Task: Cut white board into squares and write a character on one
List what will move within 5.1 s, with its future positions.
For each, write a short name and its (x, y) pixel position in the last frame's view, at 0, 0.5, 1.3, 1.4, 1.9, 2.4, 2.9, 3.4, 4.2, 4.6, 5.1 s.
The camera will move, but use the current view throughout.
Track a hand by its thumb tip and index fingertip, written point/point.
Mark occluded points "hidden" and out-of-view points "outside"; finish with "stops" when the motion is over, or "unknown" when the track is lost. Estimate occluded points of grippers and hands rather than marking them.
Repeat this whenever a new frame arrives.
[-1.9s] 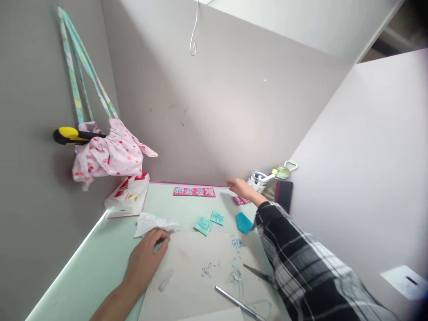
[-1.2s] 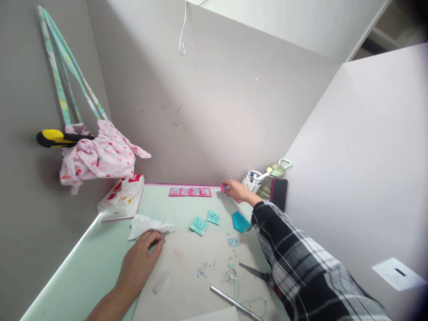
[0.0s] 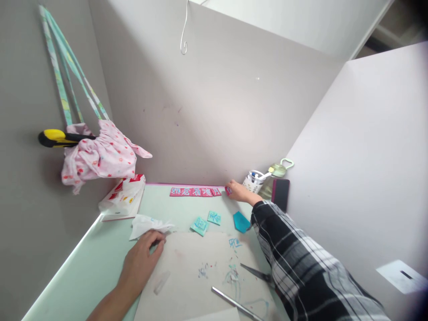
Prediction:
green paper square with character: (214, 218) (214, 218) (214, 218) (214, 218) (214, 218) (214, 218) (214, 218) (214, 218) (202, 212) (212, 211) (197, 219)
right hand: (226, 194)/(226, 189) (216, 192)/(215, 188) unknown

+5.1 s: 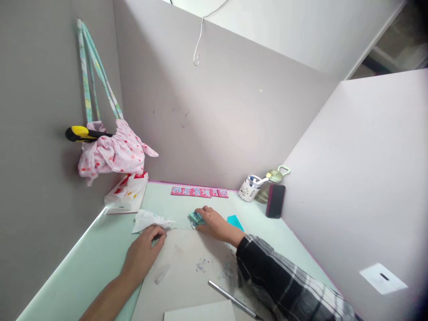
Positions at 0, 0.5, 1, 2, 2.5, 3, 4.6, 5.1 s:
green paper square with character: (196, 218) (197, 208) (191, 212) hidden hidden hidden hidden hidden
green paper square with character: (197, 224) (196, 217) (192, 215) hidden hidden hidden hidden hidden
white tissue: (150, 220) (150, 220) (150, 220) (150, 220) (150, 220) (150, 220) (231, 182) (253, 205)
right hand: (199, 229)/(194, 217) (201, 214)/(195, 207) (191, 220)/(192, 213) unknown

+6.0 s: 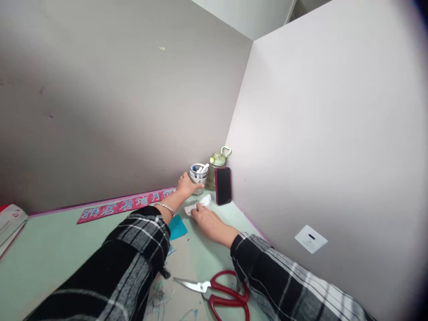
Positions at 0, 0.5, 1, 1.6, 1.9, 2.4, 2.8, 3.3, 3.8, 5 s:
white tissue: (198, 205) (197, 179) (203, 196) (214, 224) (229, 195) (277, 225) (269, 286) (198, 234) (186, 227) (167, 202)
white patterned pen cup: (198, 178) (187, 159) (186, 170) (190, 178) stops
left hand: (197, 178)/(193, 174) (192, 163)/(181, 154) (190, 172)/(179, 165) (194, 180)/(185, 174) (191, 185)/(187, 179) (179, 222)/(180, 212) (152, 292)/(162, 284) (134, 257)/(143, 255) (117, 255)/(125, 248) unknown
right hand: (200, 217)/(193, 216) (192, 195)/(192, 189) unknown

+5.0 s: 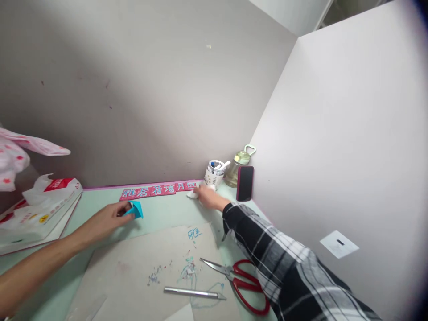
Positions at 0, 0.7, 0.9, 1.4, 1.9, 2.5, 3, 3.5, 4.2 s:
blue folded paper: hidden (137, 230) (136, 228) (138, 227) (202, 190) (219, 204) stops
white tissue: (194, 193) (180, 209) (230, 188) (196, 188) (219, 199) (279, 256) stops
red-handled scissors: (231, 272) (231, 272) (231, 272) (231, 272) (231, 272) (229, 272) (250, 260) (191, 255) (125, 227)
silver craft knife: (194, 293) (194, 293) (194, 293) (194, 293) (194, 293) (193, 297) (139, 274) (56, 295) outside
right hand: (189, 201)/(188, 197) (188, 210)/(184, 208) (211, 204)/(212, 199) (193, 201)/(193, 195) (228, 208)/(217, 205) (269, 292)/(243, 275) (275, 302)/(253, 266) (214, 287)/(195, 261) (137, 235)/(130, 222)

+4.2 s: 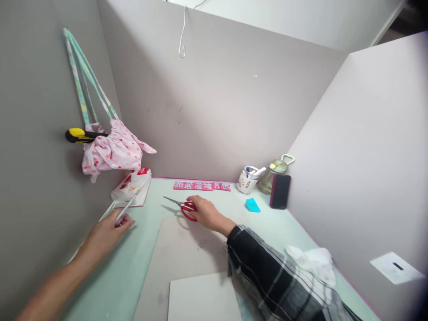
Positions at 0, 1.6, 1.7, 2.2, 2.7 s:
white tissue: (314, 263) (296, 264) (291, 260) (311, 267) (311, 267)
red-handled scissors: (183, 206) (168, 203) stops
silver craft knife: (127, 207) (173, 252) (180, 260) (192, 267) (190, 266)
white board sheet: (203, 300) (203, 300) (203, 300) (209, 313) (202, 298)
left hand: (133, 220)/(127, 224) (172, 258)/(171, 261) (179, 278)/(177, 272) (184, 319)/(184, 297) (189, 305)/(185, 288)
right hand: (191, 213)/(186, 203) (297, 259)/(288, 245) (290, 262)/(280, 246) outside/(213, 277) (221, 298)/(205, 279)

